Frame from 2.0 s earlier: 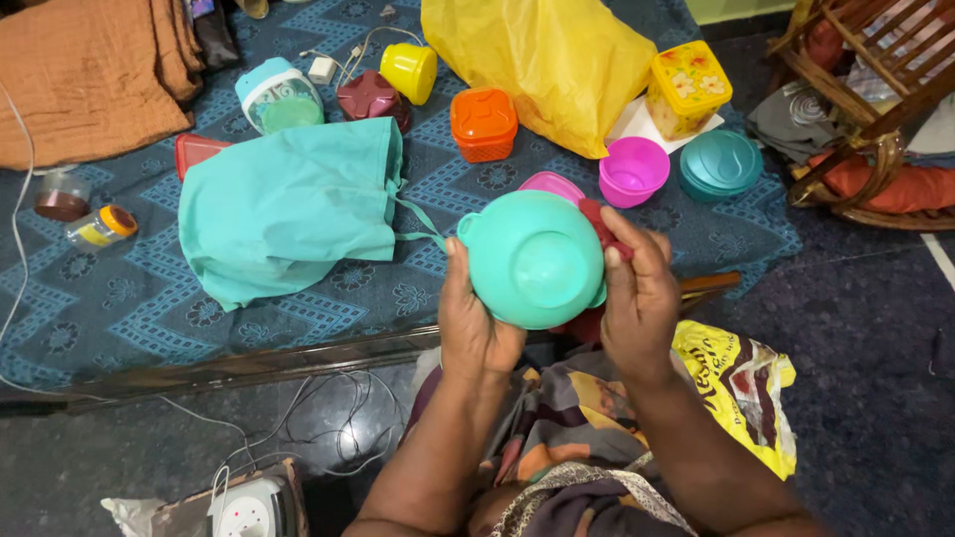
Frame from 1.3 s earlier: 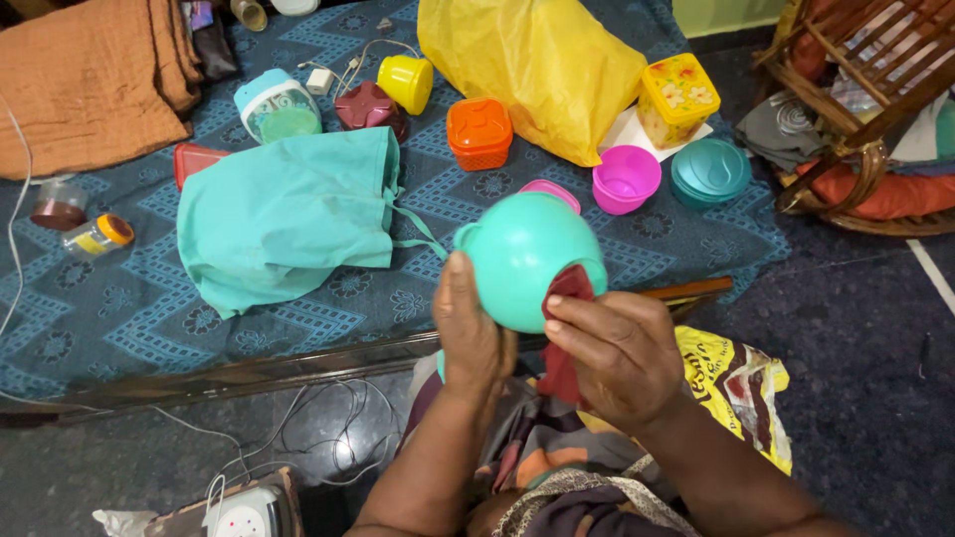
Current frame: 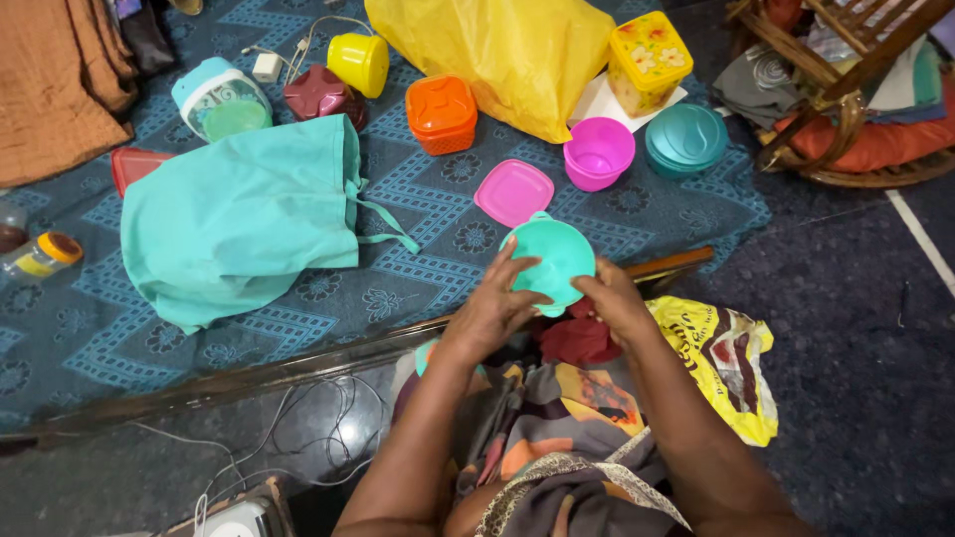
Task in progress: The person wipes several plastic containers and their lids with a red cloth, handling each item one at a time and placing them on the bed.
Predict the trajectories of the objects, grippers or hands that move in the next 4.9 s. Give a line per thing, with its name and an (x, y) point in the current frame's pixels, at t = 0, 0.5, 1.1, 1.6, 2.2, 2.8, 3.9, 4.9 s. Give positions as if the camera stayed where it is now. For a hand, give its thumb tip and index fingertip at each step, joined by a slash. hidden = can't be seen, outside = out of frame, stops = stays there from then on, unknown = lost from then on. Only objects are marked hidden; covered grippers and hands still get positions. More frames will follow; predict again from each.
mint green plastic bowl: (548, 263) (641, 201) (651, 192) stops
red cloth: (579, 337) (602, 297) (607, 300) (555, 329) (562, 317) (618, 275) (622, 308) (630, 342)
orange lidded container: (442, 115) (442, 115) (442, 115) (442, 115) (441, 106) (436, 189) (511, 324) (514, 333)
pink square lid: (513, 192) (513, 192) (513, 192) (528, 164) (529, 174) stops
left hand: (535, 316)/(549, 300) (479, 302)/(477, 275) (477, 268)/(472, 249) (521, 209)/(521, 175) (439, 136)/(437, 128) (384, 206)/(394, 189) (512, 396)/(469, 262) (536, 422)/(466, 323)
right hand: (575, 276)/(567, 263) (645, 222)/(649, 223) (655, 249)/(631, 264) (569, 273)/(565, 284) (568, 273)/(568, 287) (696, 214)/(658, 229) (580, 284)/(564, 241) (576, 313)/(566, 270)

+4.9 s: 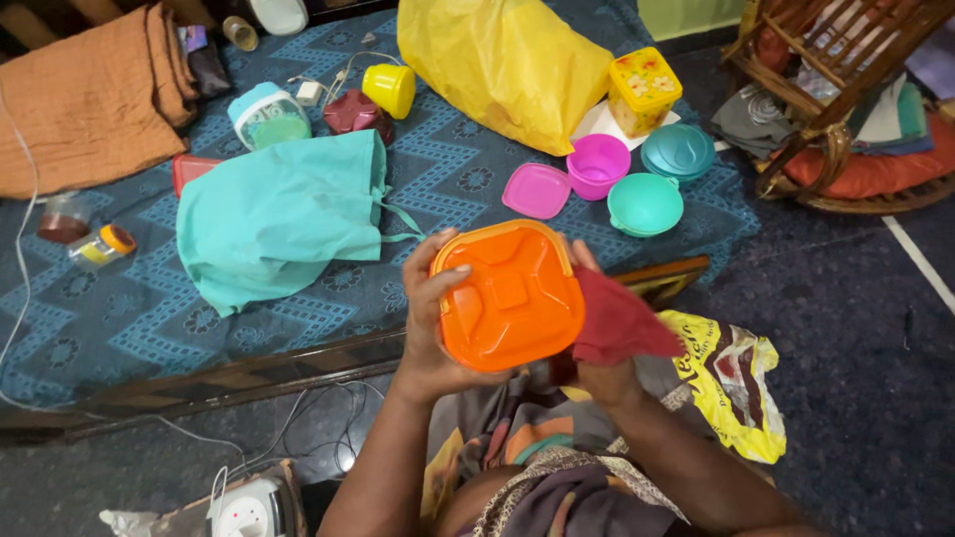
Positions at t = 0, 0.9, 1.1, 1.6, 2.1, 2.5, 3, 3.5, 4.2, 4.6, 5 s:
red cloth: (615, 321) (613, 277) (606, 269) (601, 376) (621, 313) (562, 342) (518, 340) (512, 288) (529, 347) (552, 412) (548, 415)
orange lidded container: (509, 295) (520, 319) (524, 318) (511, 291) (515, 308) (526, 318) (509, 285) (484, 259) (535, 293) (584, 329) (670, 280)
left hand: (525, 372)/(467, 272) (476, 296)/(500, 261) (509, 328)/(492, 254) (532, 346)/(455, 241) (540, 376)/(480, 262) (548, 374)/(511, 254) (534, 340)/(469, 235) (492, 273)/(459, 233) (476, 303)/(529, 281) (521, 310)/(587, 317) (548, 327)/(600, 352)
right hand: (567, 294)/(559, 258) (575, 271)/(567, 258) (576, 266)/(566, 235) (569, 321)/(573, 296) (559, 301)/(586, 215) (540, 312)/(543, 248) (533, 315)/(494, 299) (547, 267)/(530, 243) (548, 356)/(531, 318) (602, 373)/(590, 294) (667, 330)/(699, 261)

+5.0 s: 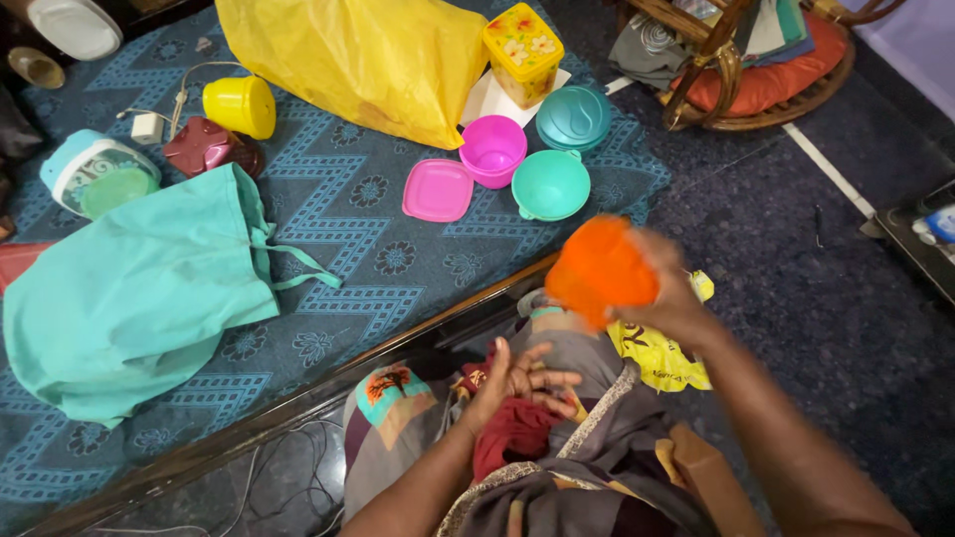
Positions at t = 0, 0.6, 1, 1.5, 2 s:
mint green plastic bowl: (551, 185) (551, 185) (551, 185) (555, 180) (514, 120)
red cloth: (512, 431) (493, 422) stops
orange lidded container: (601, 272) (631, 149) stops
left hand: (491, 339)/(551, 347) (504, 345)/(533, 350) (491, 340)/(513, 348) (486, 340)/(504, 347) (483, 338)/(503, 346)
right hand: (611, 317)/(629, 235) (616, 198)/(659, 129) (617, 200)/(673, 120) (573, 227)/(554, 207) (538, 170)/(520, 162)

